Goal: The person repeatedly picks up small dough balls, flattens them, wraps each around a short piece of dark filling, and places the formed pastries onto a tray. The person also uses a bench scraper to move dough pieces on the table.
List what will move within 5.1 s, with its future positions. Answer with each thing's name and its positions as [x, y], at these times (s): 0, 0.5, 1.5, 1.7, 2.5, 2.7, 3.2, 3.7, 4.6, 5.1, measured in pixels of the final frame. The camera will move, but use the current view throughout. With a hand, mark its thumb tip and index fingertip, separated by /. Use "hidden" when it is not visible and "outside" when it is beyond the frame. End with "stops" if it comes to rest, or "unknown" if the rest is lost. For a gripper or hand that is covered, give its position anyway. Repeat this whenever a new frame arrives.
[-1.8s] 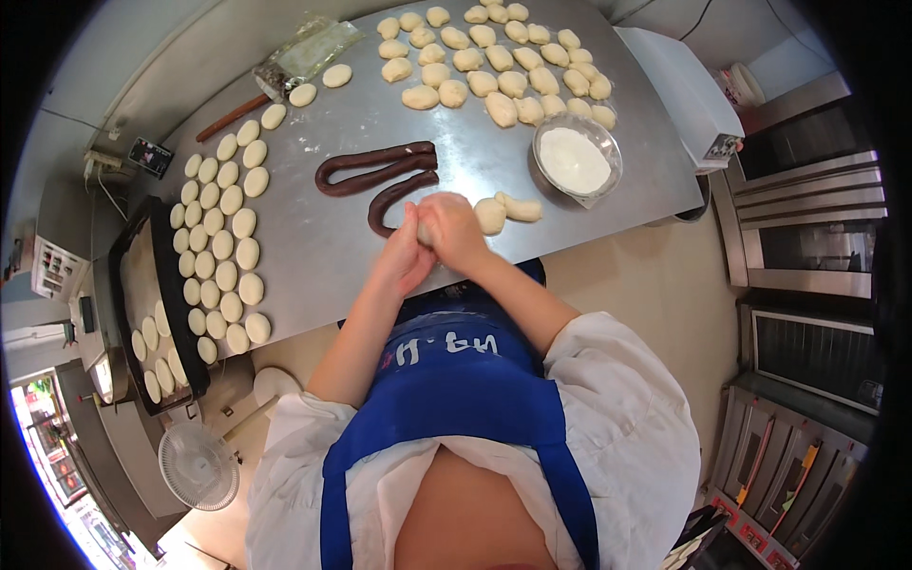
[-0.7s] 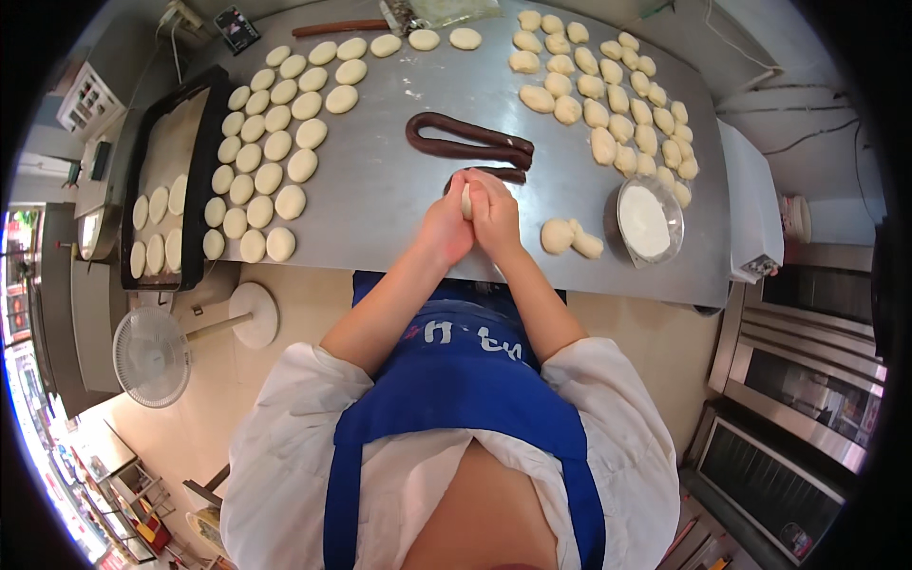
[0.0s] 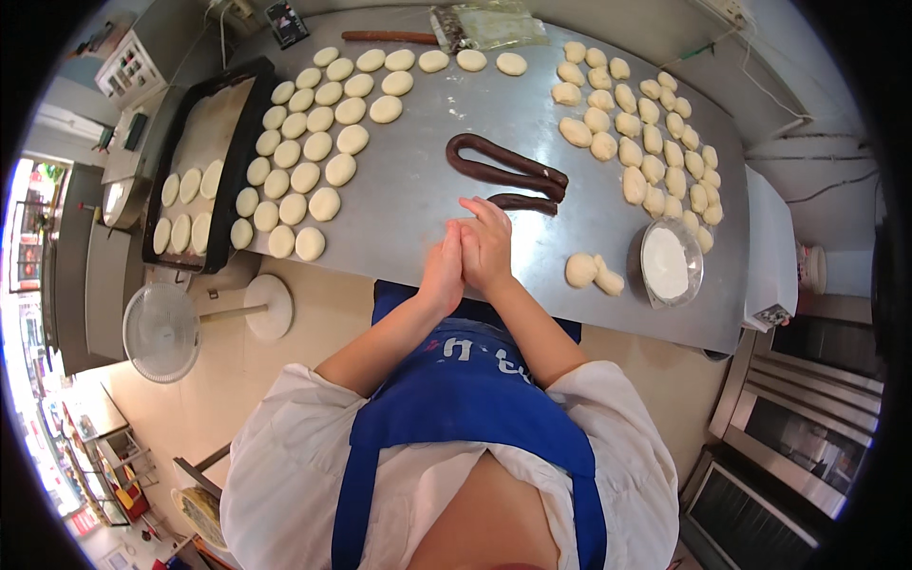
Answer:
white dough piece: [462, 245] [440, 241] [403, 234] [406, 235] [408, 239] [409, 239] [410, 194] [434, 82] stops
white dough piece: [607, 278] [607, 278] [607, 278] [607, 278] [607, 278] [607, 278] [607, 278] [607, 278] [605, 270] [647, 223]
left hand: [451, 219]/[476, 224] [440, 231]/[419, 196] [445, 195]/[419, 164] [438, 199]/[414, 170] [418, 213]/[404, 212] [429, 202]/[414, 188] [416, 198]/[406, 194] [438, 93]/[427, 74] [499, 296]/[501, 277] [551, 287]/[556, 279]
right hand: [463, 231]/[456, 216] [530, 253]/[526, 266] [537, 247]/[534, 262] [535, 245]/[535, 260] [534, 247]/[529, 263] [535, 248]/[531, 263] [554, 244]/[538, 266] [610, 242]/[575, 241] [603, 279]/[608, 272] [640, 233]/[649, 229]

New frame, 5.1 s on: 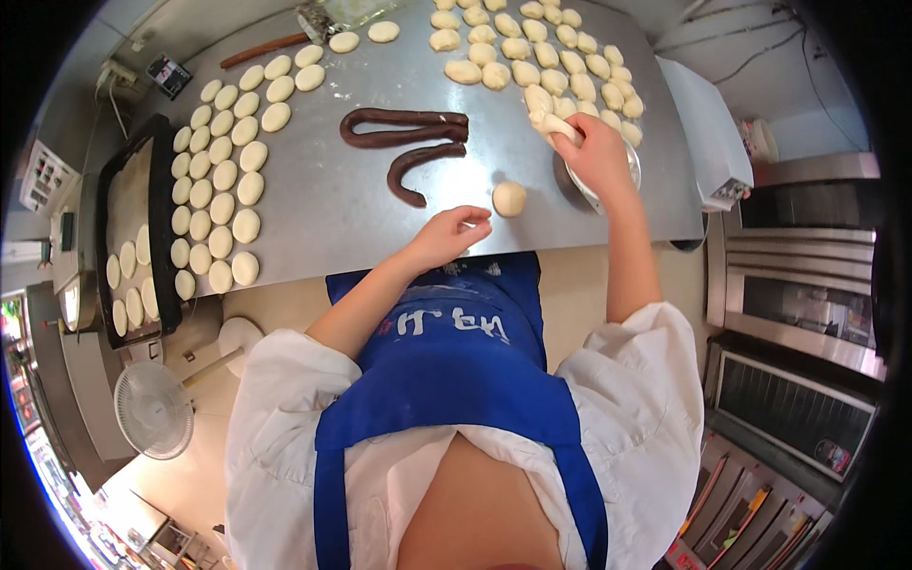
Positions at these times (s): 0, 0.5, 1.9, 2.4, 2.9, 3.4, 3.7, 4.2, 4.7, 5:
white dough piece: [556, 127] [397, 188] [407, 187] [403, 196] [401, 180] [402, 223] [402, 246] [406, 234] [404, 227] [403, 223]
left hand: [482, 224]/[487, 215] [397, 181]/[410, 174] [403, 177]/[421, 167] [405, 184]/[418, 171] [394, 176]/[417, 167] [353, 173]/[397, 166] [382, 204]/[407, 199] [420, 237]/[403, 196] [433, 245]/[422, 197] [430, 242]/[427, 197]
right hand: [553, 140]/[562, 134] [413, 186]/[407, 176] [411, 178]/[401, 166] [413, 178]/[395, 173] [408, 176]/[406, 186] [380, 191]/[365, 171] [383, 203]/[393, 220] [414, 207]/[422, 193] [428, 206]/[435, 201] [438, 202]/[447, 204]

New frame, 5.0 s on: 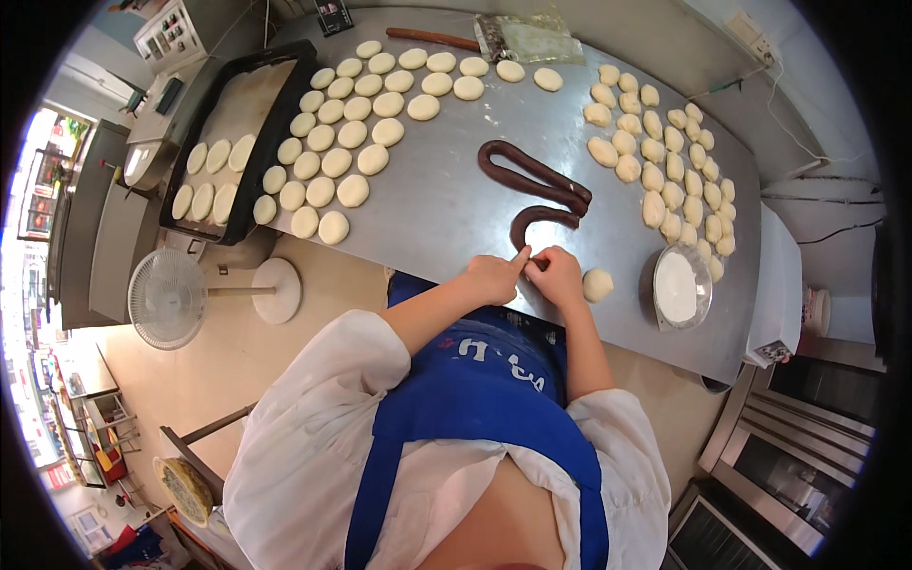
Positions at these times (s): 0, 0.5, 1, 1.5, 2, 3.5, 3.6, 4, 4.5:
white dough piece: [499, 263] [501, 256] [506, 265] [490, 256] [496, 258] [523, 263] [518, 258] [517, 229] [543, 239]
small piece of dark filling: [539, 266] [550, 262] [519, 256] [495, 254] hidden hidden hidden hidden hidden
left hand: [510, 289]/[524, 249] [509, 247]/[516, 241] [513, 236]/[528, 237] [490, 245]/[498, 243] [483, 230]/[509, 242] [524, 259]/[541, 249] [529, 258]/[544, 246] [515, 232]/[522, 217] [509, 222]/[528, 225]
right hand: [533, 258]/[539, 263] [559, 234]/[550, 245] [515, 256]/[521, 233] [531, 247]/[531, 238] [521, 252]/[516, 250] [514, 256]/[511, 238] [513, 254]/[512, 239] [536, 228]/[519, 223] [524, 235]/[520, 243]

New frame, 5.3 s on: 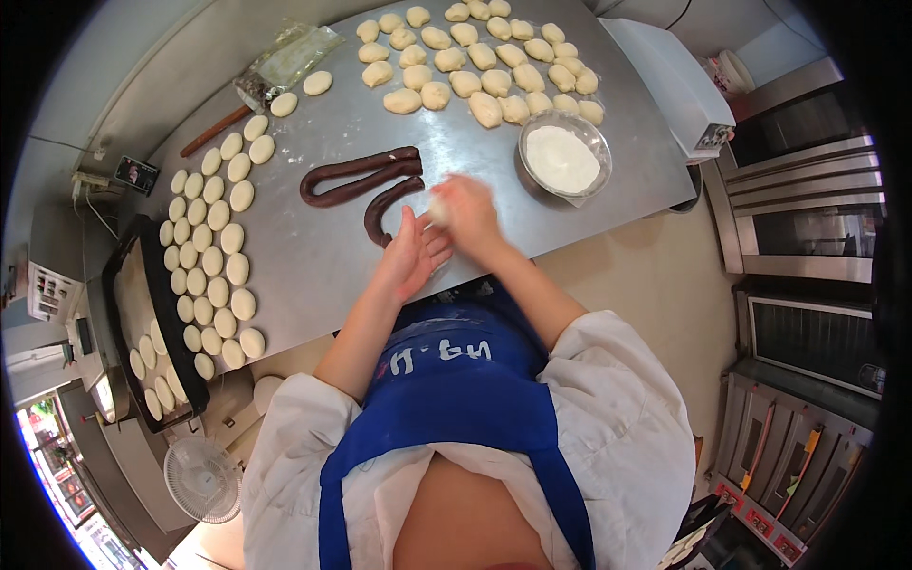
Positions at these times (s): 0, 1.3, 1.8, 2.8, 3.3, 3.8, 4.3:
white dough piece: [437, 211] [364, 244] [344, 265] [332, 279] [326, 285] stops
left hand: [406, 207]/[443, 213] [333, 230]/[366, 212] [343, 253]/[352, 248] [338, 235]/[303, 215] [329, 285]/[315, 287] [315, 258]/[312, 272] [324, 294]/[310, 286]
right hand: [445, 198]/[439, 192] [356, 234]/[346, 222] [352, 256]/[338, 220] [433, 256]/[428, 238] [435, 257]/[432, 244] [436, 254]/[433, 245] [474, 245]/[474, 224]

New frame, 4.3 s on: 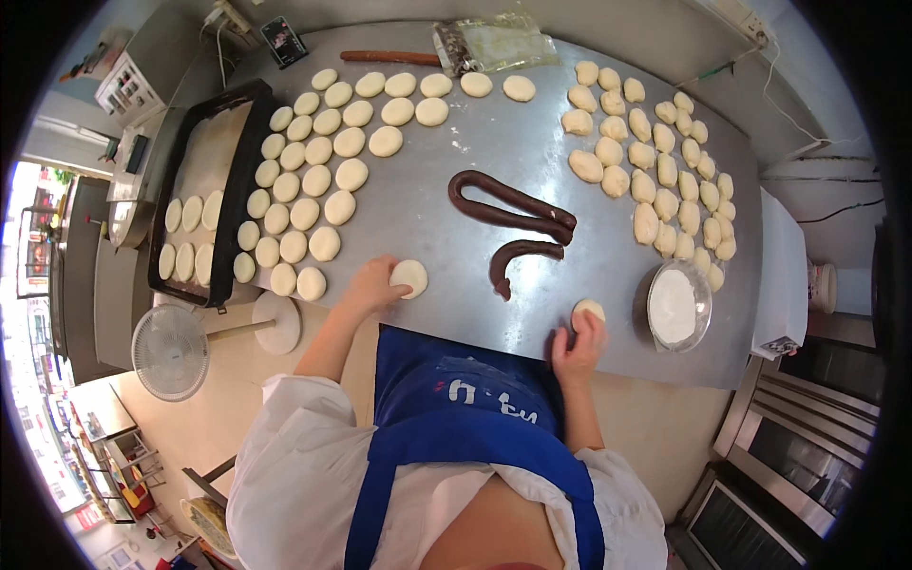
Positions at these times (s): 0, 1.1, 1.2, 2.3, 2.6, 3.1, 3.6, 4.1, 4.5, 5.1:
white dough piece: [408, 278] [464, 108] stops
round white dough ball: [589, 315] [533, 258] [519, 259] [490, 306] [511, 298] [494, 310] [479, 322] [491, 312] [486, 308] [479, 302]
left hand: [408, 285]/[397, 268] [523, 259]/[537, 251] [513, 254]/[530, 249] [483, 273]/[511, 271] [503, 271]/[522, 263] [469, 262]/[506, 264] [491, 312]/[500, 299] [499, 324]/[507, 271] [499, 324]/[521, 284] [481, 281]/[488, 279]
right hand: [565, 331]/[578, 316] [538, 282]/[554, 264] [526, 288]/[540, 267] [493, 293]/[486, 286] [525, 271]/[512, 281] [484, 288]/[477, 270] [513, 266]/[491, 281] [504, 283]/[516, 282] [525, 296]/[536, 303] [562, 267]/[551, 286]

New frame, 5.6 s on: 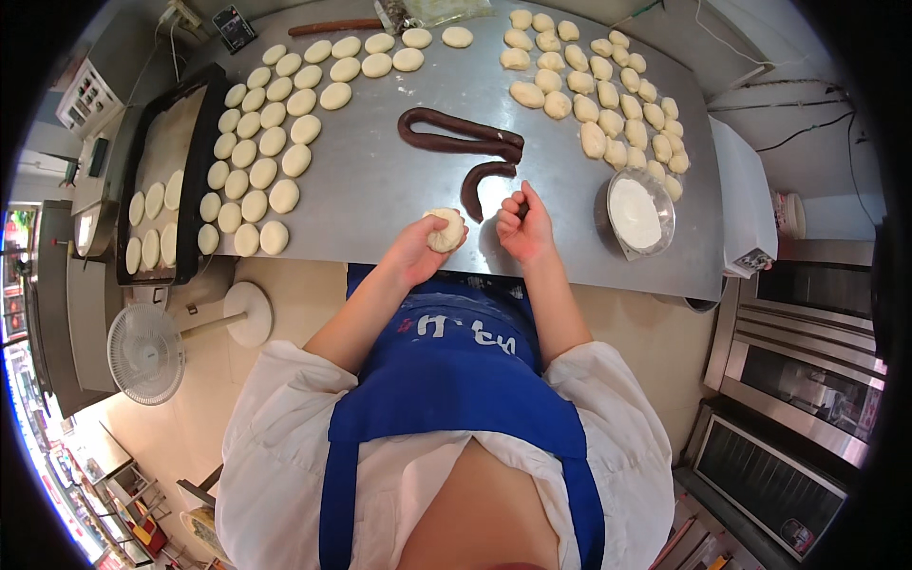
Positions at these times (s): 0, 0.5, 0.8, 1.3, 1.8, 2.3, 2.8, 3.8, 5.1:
round white dough ball: [443, 229] [451, 231] [456, 225] [445, 216] [465, 214] [445, 199] [522, 199] [626, 206] [460, 188]
small piece of dark filling: [522, 209] [522, 208] [490, 202] [452, 209] hidden hidden hidden hidden hidden
left hand: [441, 214]/[457, 213] [448, 217]/[464, 217] [455, 209]/[470, 207] [452, 204]/[463, 193] [474, 216]/[488, 197] [446, 194]/[463, 183] [432, 186]/[451, 182] [472, 198]/[492, 213] [452, 172]/[480, 170]
right hand: [527, 181]/[518, 197] [530, 184]/[516, 196] [483, 201]/[481, 185] [468, 221]/[467, 201] [470, 205]/[455, 195] [453, 198]/[447, 179] [445, 196]/[448, 205] [634, 196]/[630, 196] [466, 181]/[454, 167]

